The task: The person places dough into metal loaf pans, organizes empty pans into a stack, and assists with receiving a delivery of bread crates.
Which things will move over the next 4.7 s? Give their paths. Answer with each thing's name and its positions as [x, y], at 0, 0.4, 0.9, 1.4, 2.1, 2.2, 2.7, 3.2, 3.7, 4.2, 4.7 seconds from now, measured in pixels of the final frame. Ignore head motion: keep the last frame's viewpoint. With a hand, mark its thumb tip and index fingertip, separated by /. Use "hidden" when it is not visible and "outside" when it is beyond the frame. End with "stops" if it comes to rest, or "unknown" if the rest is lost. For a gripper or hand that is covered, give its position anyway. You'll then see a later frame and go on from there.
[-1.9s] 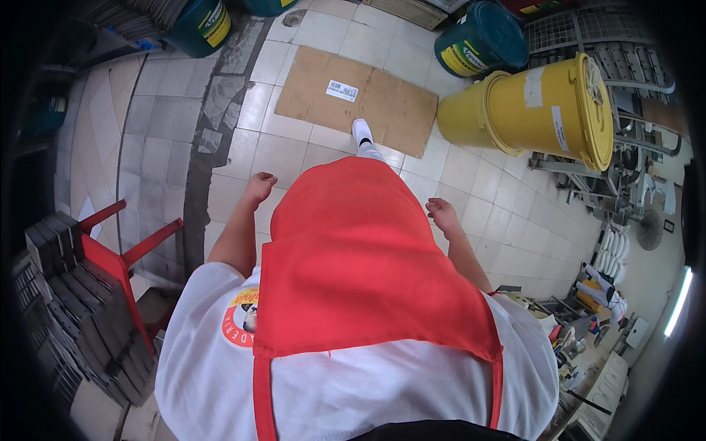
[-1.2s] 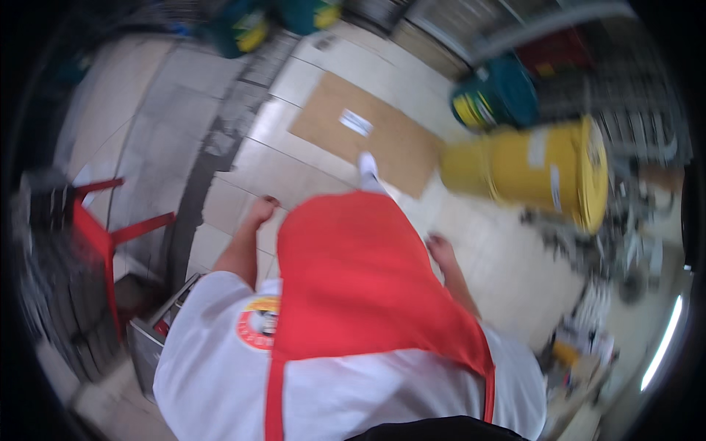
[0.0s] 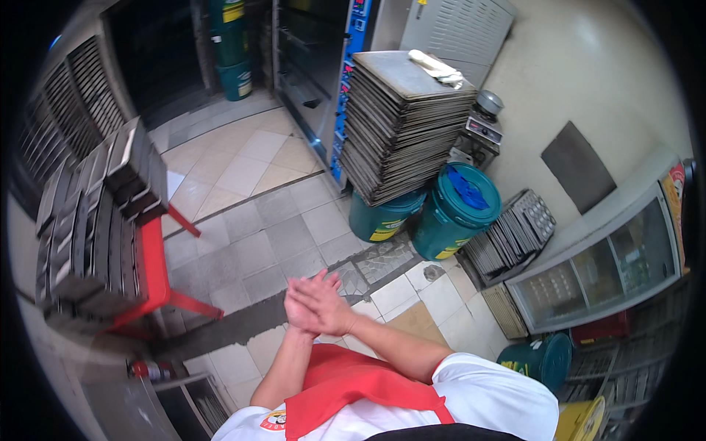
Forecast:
white cloth rag: [437, 68] [437, 68] [438, 66] [438, 64] [416, 49] [416, 49] hidden hidden hidden hidden hidden
left hand: [290, 281]/[321, 272] [204, 209]/[211, 210] [267, 242]/[261, 244] [268, 239]/[265, 242] [297, 204]/[290, 202] [302, 211]/[295, 208] [266, 310]/[254, 311] outside outside outside unknown
right hand: [308, 315]/[301, 289] [465, 183]/[471, 180] [459, 79]/[456, 74] [451, 57]/[449, 60] [429, 83]/[425, 70] [393, 114]/[381, 106] [305, 205]/[299, 203] [216, 398]/[209, 398] unknown

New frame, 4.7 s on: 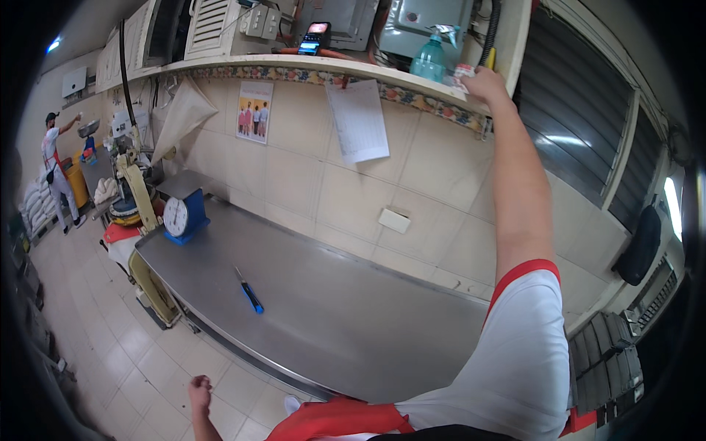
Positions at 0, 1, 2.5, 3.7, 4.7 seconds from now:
yellow pack of disposable gloves: [490, 60] [280, 226] [309, 277] [312, 267] hidden
clear plastic glove: hidden hidden [410, 312] [402, 314] [384, 286]
left hand: [207, 382]/[207, 381] [275, 233]/[297, 234] [303, 265]/[311, 270] [301, 258]/[314, 265] [337, 264]/[353, 251]
right hand: [462, 82]/[476, 80] [285, 275]/[285, 260] [435, 306]/[432, 304] [438, 299]/[442, 290] [417, 263]/[417, 267]

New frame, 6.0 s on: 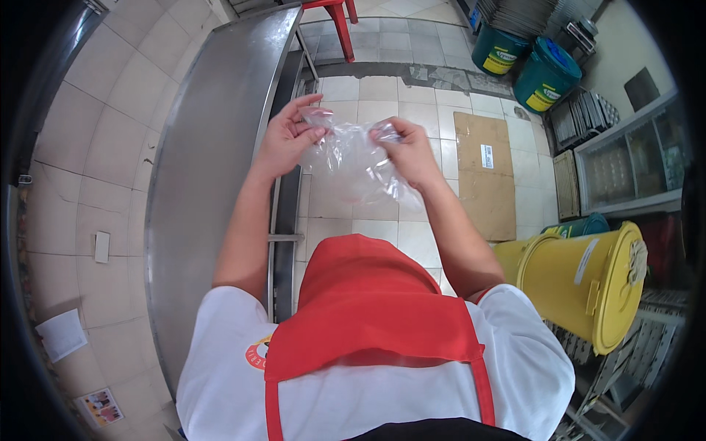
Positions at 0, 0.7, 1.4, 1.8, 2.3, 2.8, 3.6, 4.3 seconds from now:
clear plastic glove: [355, 160] [457, 39] outside outside outside outside outside outside
left hand: [322, 131]/[322, 98] [451, 39]/[449, 37] outside outside outside outside outside outside
right hand: [371, 137]/[371, 132] [443, 36]/[451, 39] outside outside outside outside outside outside

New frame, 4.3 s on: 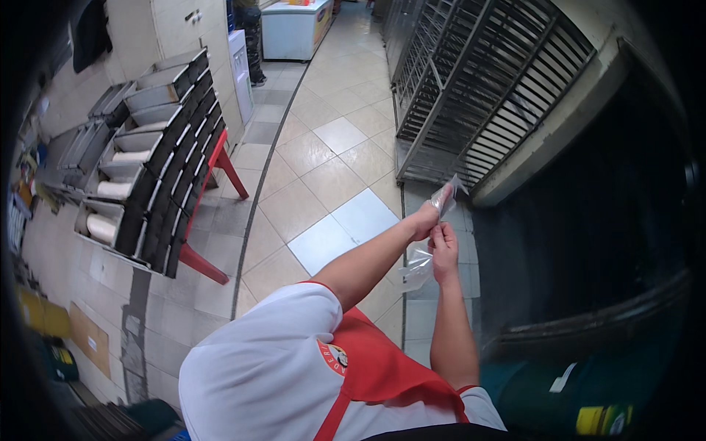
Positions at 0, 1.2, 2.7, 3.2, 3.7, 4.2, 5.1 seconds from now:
clear plastic glove: [441, 202] [445, 133] hidden hidden hidden hidden hidden
clear plastic glove: [415, 268] hidden [522, 176] [521, 186] [500, 175] [474, 197] [427, 217]
left hand: [444, 184]/[452, 193] [430, 115]/[444, 118] [495, 144]/[494, 149] [514, 166]/[515, 169] [489, 173]/[500, 165] [455, 174]/[469, 149] [433, 205]/[432, 209]
right hand: [437, 227]/[433, 234] [454, 154]/[456, 157] [534, 187]/[541, 184] [543, 195]/[546, 195] [531, 199]/[507, 197] [495, 200]/[491, 197] [436, 215]/[437, 218]

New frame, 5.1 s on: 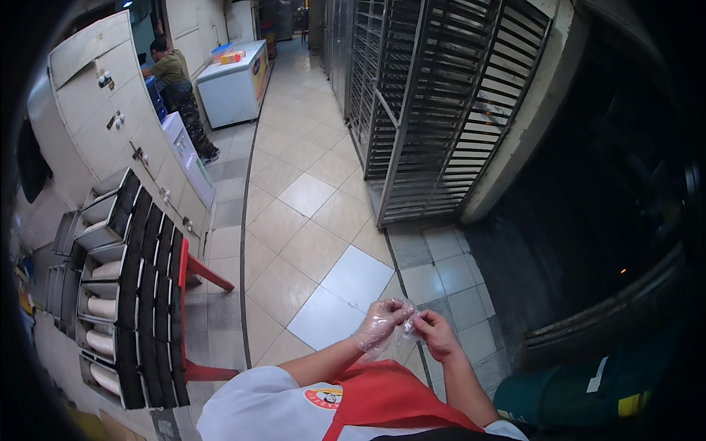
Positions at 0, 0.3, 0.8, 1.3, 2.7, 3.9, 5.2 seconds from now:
clear plastic glove: [406, 323] [420, 313] [443, 296] [461, 297] [460, 354] [527, 412] hidden
left hand: [410, 309]/[411, 311] [407, 304]/[404, 304] [433, 324]/[431, 320] [451, 327]/[452, 326] [444, 377]/[445, 379] [494, 424]/[490, 420] [537, 386]/[530, 390]
right hand: [416, 318]/[418, 320] [441, 315]/[445, 308] [446, 308]/[442, 294] [481, 294]/[469, 277] [470, 332]/[463, 328] [546, 408]/[544, 395] [582, 346]/[574, 337]

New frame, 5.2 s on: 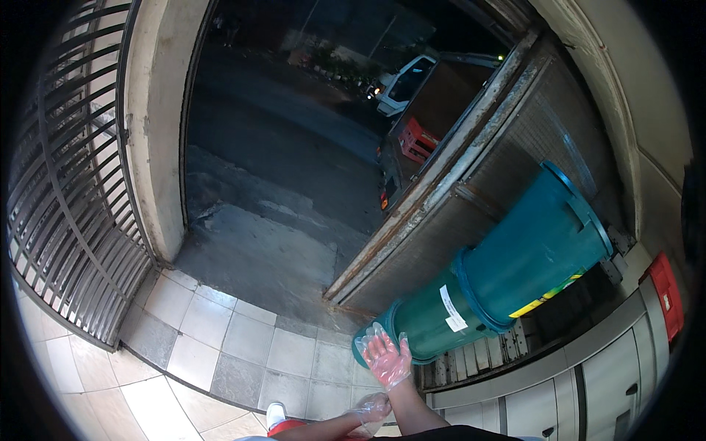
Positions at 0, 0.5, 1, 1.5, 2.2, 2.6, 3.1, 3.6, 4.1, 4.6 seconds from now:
left hand: [393, 402]/[390, 402] [387, 399]/[383, 399] [375, 368]/[364, 373] [334, 313]/[335, 325] [296, 269]/[301, 282] [299, 240]/[302, 253] [302, 226]/[303, 238] [294, 234]/[295, 246] [308, 216]/[307, 227] [321, 209]/[318, 221]
right hand: [406, 339]/[383, 335] [393, 332]/[367, 330] [378, 296]/[350, 293] [341, 261]/[319, 261] [308, 229]/[293, 244] [307, 196]/[300, 209] [321, 186]/[316, 202] [323, 187]/[317, 203] [329, 181]/[325, 193] [359, 173]/[334, 177]

